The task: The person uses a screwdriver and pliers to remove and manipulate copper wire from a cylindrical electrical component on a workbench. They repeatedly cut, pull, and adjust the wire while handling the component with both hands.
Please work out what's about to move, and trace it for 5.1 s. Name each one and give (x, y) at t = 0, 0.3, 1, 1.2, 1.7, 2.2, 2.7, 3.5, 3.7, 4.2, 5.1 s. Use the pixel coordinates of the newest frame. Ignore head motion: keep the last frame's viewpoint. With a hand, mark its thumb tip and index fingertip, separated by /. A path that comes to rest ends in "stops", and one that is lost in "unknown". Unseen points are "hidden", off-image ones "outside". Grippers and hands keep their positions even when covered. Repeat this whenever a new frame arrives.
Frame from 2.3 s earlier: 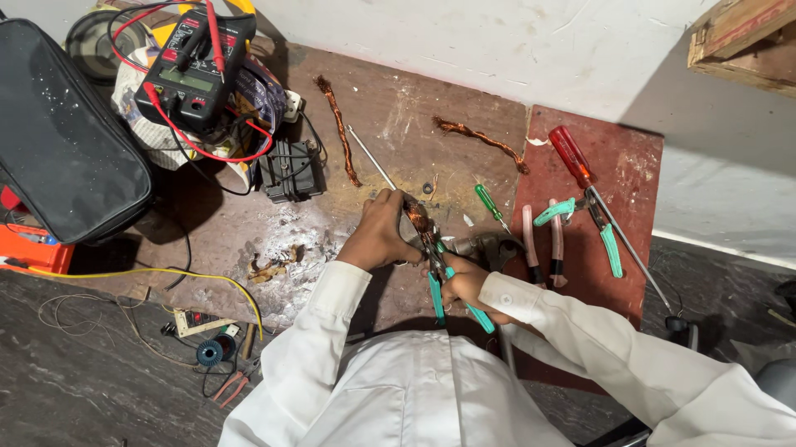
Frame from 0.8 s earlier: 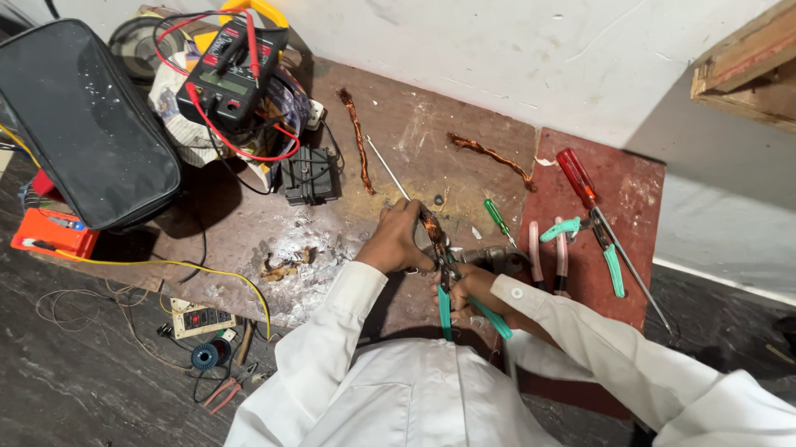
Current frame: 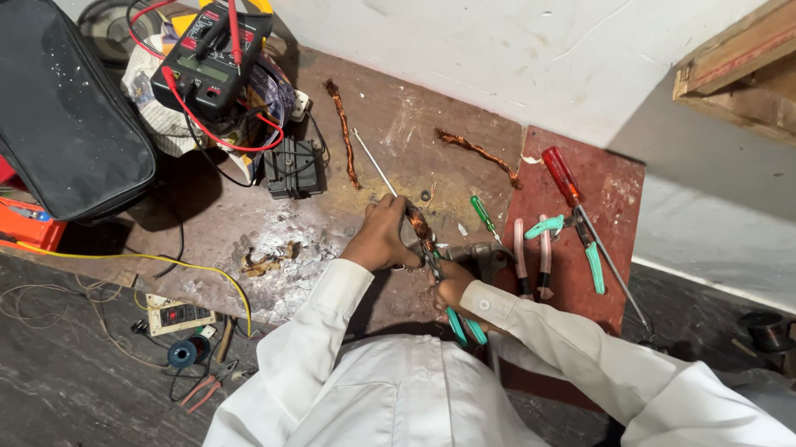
teal-handled wire cutter: (439, 278) (438, 272) (440, 281) (438, 275) (437, 278) (443, 279) (444, 273) (440, 272) (448, 273) (449, 310) (458, 334)
right hand: (438, 299)/(430, 283) (444, 298)/(426, 278) (437, 295)/(429, 280) (440, 294)/(426, 278) (440, 291)/(430, 278) (445, 292)/(436, 284) (440, 293)/(434, 281) (448, 292)/(448, 275) (457, 300)/(453, 280) (448, 326)/(440, 304) (451, 353)/(435, 341)

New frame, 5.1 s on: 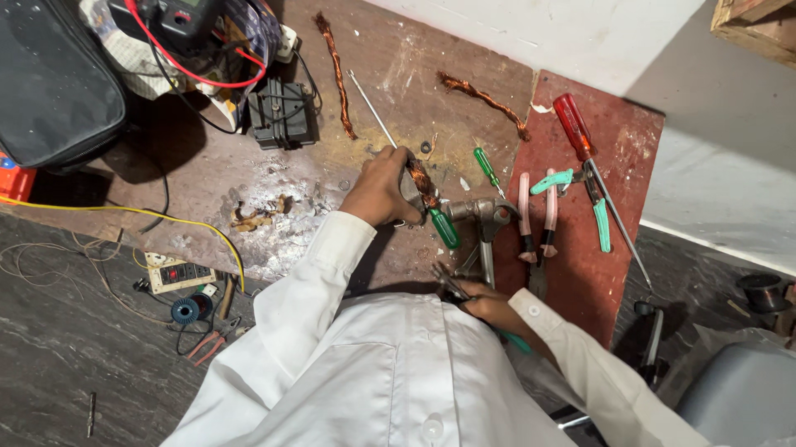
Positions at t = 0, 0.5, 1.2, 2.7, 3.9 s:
teal-handled wire cutter: (463, 294) (444, 244) (445, 239) (441, 239) (437, 242)
right hand: (456, 313)/(439, 301) (443, 254)/(429, 249) (444, 249)/(428, 243) (432, 245)/(429, 240) (436, 242)/(423, 239)

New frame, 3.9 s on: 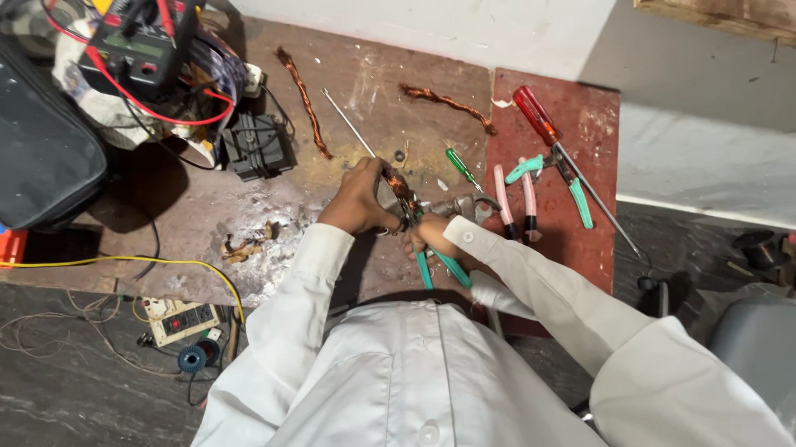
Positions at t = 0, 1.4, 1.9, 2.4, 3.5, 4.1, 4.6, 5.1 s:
right hand: (421, 243)/(408, 242) (419, 260)/(435, 255) (430, 259)/(425, 252) (422, 249)/(431, 250) (422, 249)/(434, 255) (421, 248)/(434, 256) (421, 258)/(433, 265) (418, 260)/(429, 265)

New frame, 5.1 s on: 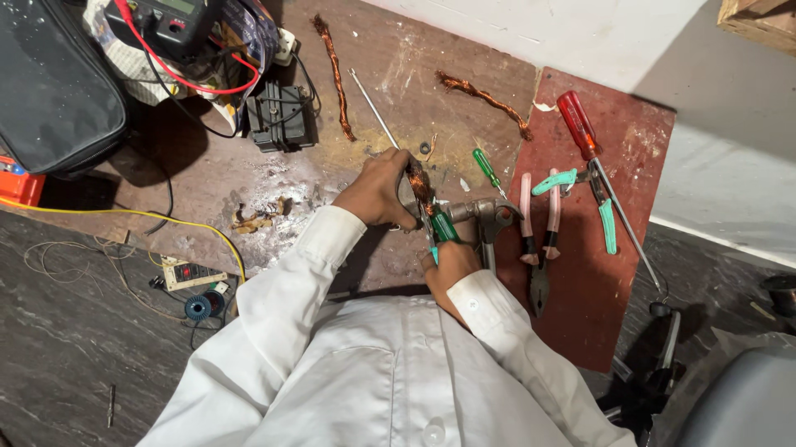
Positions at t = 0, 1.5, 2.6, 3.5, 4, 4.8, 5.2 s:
teal-handled wire cutter: (432, 243) (431, 247) (430, 253) (432, 244) (427, 249) (424, 242) (468, 229)
cylindrical motor stator with copper windings: (410, 190) (409, 193) (410, 195) (410, 196) (410, 206) (411, 200) (412, 197)
right hand: (427, 258)/(437, 265) (427, 254)/(435, 256) (421, 257)/(430, 261) (433, 250)/(443, 251) (421, 260)/(430, 265) (428, 268)/(436, 261) (481, 260)/(492, 240)

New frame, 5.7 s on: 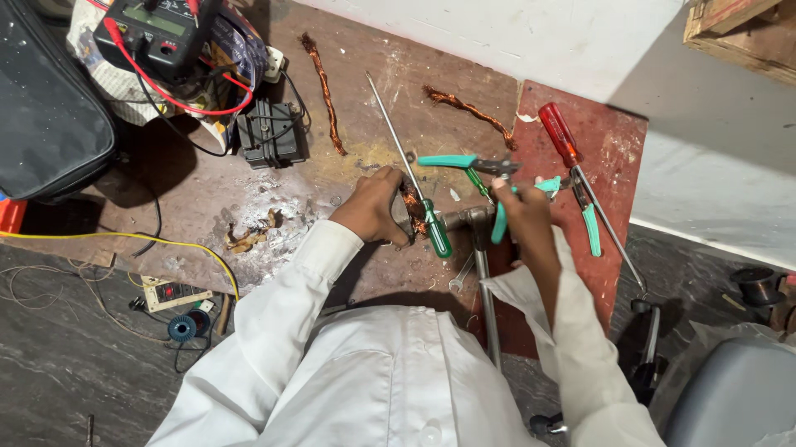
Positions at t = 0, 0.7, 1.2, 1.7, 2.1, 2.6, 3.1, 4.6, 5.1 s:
teal-handled wire cutter: (488, 174) (485, 157) stops
cylindrical motor stator with copper windings: (404, 209) (406, 209) (405, 208) (406, 209) (408, 207) (409, 206) (408, 206) hidden (412, 223)
left hand: (401, 244)/(404, 182) (405, 244)/(403, 182) (403, 244)/(402, 178) (404, 245)/(400, 182) (408, 242)/(400, 182) (411, 240)/(405, 172) (528, 327)/(560, 279) (466, 222)/(452, 190) (402, 251)/(409, 188)
right hand: (494, 180)/(495, 195) (422, 236)/(430, 218) (433, 219)/(433, 224) (422, 231)/(430, 214) (431, 221)/(431, 222) (425, 231)/(432, 214) (434, 228)/(443, 215) (429, 240)/(434, 230) (424, 239)/(427, 230)

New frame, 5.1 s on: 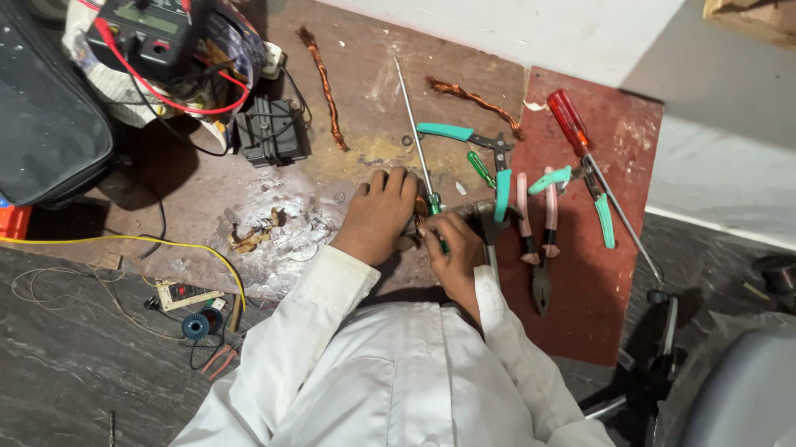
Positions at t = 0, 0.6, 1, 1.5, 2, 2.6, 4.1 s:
cylindrical motor stator with copper windings: (415, 217) (415, 208) (417, 209) (413, 208) (414, 209) (413, 206) (402, 187)
left hand: (406, 246)/(412, 181) (406, 242)/(407, 187) (406, 243)/(406, 187) (407, 243)/(407, 184) (409, 243)/(407, 179) (410, 239)/(407, 178) (410, 215)/(399, 161)
right hand: (428, 233)/(431, 224) (427, 229)/(432, 221) (433, 224)/(432, 223) (427, 231)/(429, 224) (439, 226)/(441, 221) (429, 227)/(430, 221) (431, 214)/(441, 189)

